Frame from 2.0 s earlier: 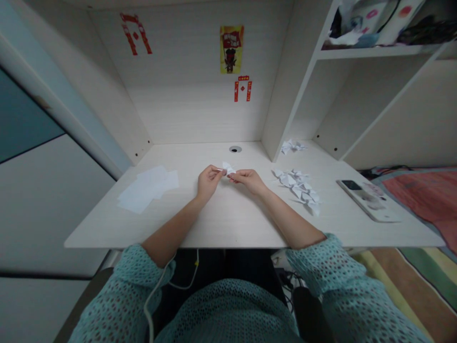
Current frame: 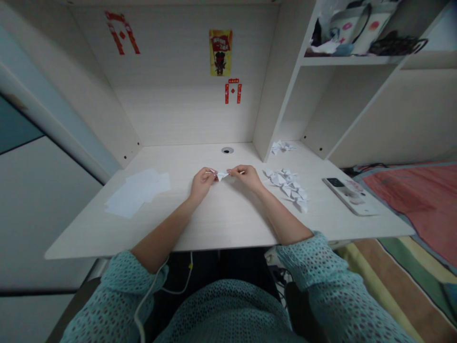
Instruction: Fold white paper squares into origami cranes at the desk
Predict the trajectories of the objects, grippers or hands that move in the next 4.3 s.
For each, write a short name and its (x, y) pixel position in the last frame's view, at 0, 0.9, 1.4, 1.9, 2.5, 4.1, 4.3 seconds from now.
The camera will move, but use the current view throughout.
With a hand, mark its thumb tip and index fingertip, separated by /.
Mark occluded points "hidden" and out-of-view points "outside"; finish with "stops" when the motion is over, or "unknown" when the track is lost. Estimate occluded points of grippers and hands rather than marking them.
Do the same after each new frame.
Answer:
white origami crane: (222, 175) (278, 196) (281, 197) stops
left hand: (218, 174)/(216, 175) (220, 175)/(222, 175) (221, 175)/(224, 177) (219, 181)/(220, 179) (181, 171)/(174, 163) (204, 168)/(210, 172) (203, 168)/(206, 171)
right hand: (229, 171)/(230, 175) (287, 189)/(287, 188) unknown

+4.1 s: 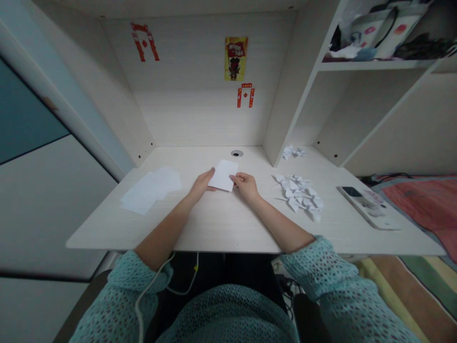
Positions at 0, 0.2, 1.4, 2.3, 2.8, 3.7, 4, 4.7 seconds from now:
left hand: (214, 170)/(219, 174) (213, 170)/(215, 173) (215, 170)/(218, 172) (220, 174)/(216, 165) (218, 174)/(216, 165) (219, 176)/(217, 169) stops

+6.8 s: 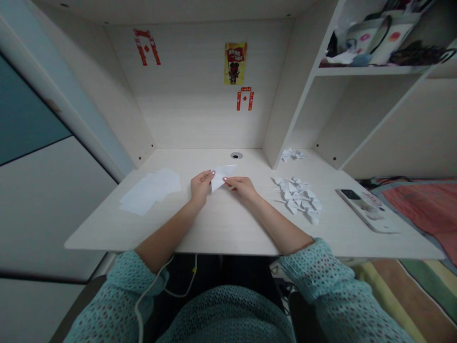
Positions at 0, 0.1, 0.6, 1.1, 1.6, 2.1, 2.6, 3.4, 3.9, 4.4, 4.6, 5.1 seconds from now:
white paper square: (221, 176) (221, 176) (222, 176) (225, 177) (227, 178) (224, 176) (220, 189) (212, 183) (209, 181) stops
left hand: (216, 173)/(215, 173) (216, 173)/(215, 173) (226, 180)/(224, 184) (229, 184)/(227, 185) (228, 184)/(227, 186) (227, 181)/(227, 182) (225, 178)/(223, 181) (212, 169)/(212, 173) (208, 168)/(209, 170) (208, 169)/(209, 171) (207, 168)/(207, 170) (204, 167)/(206, 170)
right hand: (225, 179)/(225, 184) (225, 179)/(227, 184) (228, 178)/(228, 182) (241, 169)/(240, 170) (253, 166)/(248, 167) (230, 175)/(229, 183) (225, 181)/(224, 185) (220, 185)/(223, 193) (223, 186)/(227, 193) (222, 187)/(229, 196) (223, 189)/(228, 197) (227, 179)/(226, 179)

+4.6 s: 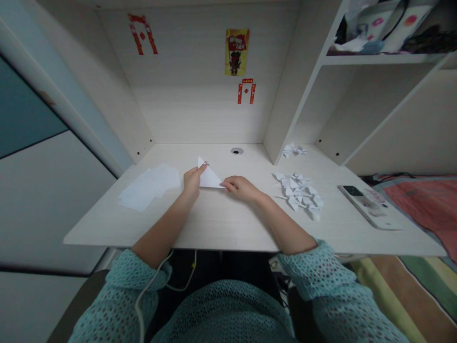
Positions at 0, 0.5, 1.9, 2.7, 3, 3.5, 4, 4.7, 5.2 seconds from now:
white paper square: (208, 177) (208, 176) (219, 176) (226, 172) (224, 173) (218, 176) (219, 173) stops
left hand: (207, 163)/(207, 166) (204, 163)/(205, 166) (219, 172)/(220, 175) (218, 172)/(218, 176) (215, 170)/(216, 175) unknown
right hand: (222, 185)/(228, 193) (227, 174)/(226, 175) (229, 173)/(230, 170) (238, 168)/(237, 171) (236, 173)/(237, 162) (231, 188)/(226, 173) (232, 172)/(229, 176) (229, 174)/(228, 175) (231, 172)/(230, 165)

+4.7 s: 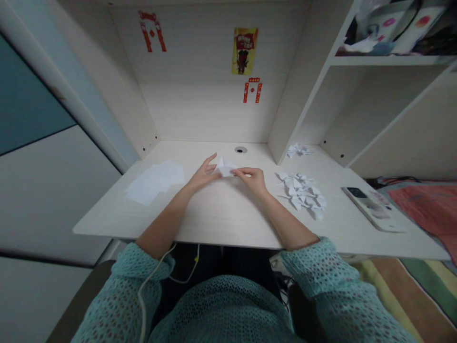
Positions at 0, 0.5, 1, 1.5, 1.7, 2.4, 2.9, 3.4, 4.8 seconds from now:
left hand: (222, 175)/(217, 155) (223, 169)/(223, 164) (227, 172)/(226, 162) (228, 173)/(226, 161) (227, 172)/(225, 163) (227, 171)/(226, 164) (223, 168)/(223, 167) (224, 168)/(224, 172) (229, 170)/(229, 172)
right hand: (233, 172)/(232, 173) (235, 170)/(234, 163) (234, 171)/(233, 164) (236, 170)/(233, 165) (235, 171)/(232, 167) (235, 172)/(230, 168) (233, 171)/(244, 156) (227, 175)/(229, 179) (232, 173)/(233, 180)

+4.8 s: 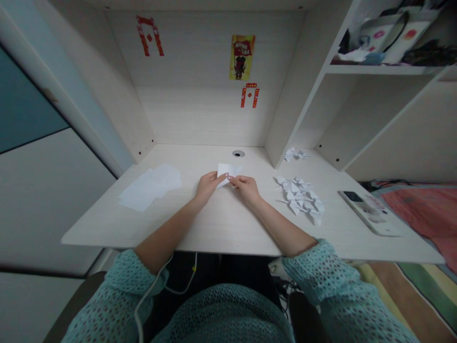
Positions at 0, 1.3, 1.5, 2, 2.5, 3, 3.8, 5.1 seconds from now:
white paper square: (226, 172) (231, 176) (226, 174) (225, 173) (227, 175) (230, 173) (211, 176) (215, 177)
left hand: (227, 175)/(227, 176) (233, 181)/(231, 183) (229, 179)/(226, 180) (227, 177)/(227, 178) (223, 173)/(221, 178) (230, 179)/(228, 181) (205, 162)/(204, 167) (215, 167)/(215, 170)
right hand: (230, 178)/(231, 185) (250, 166)/(250, 176) (260, 164)/(254, 171) (231, 176)/(230, 180) (232, 176)/(232, 181) (238, 172)/(235, 177) (228, 179)/(229, 183) (229, 177)/(230, 184)

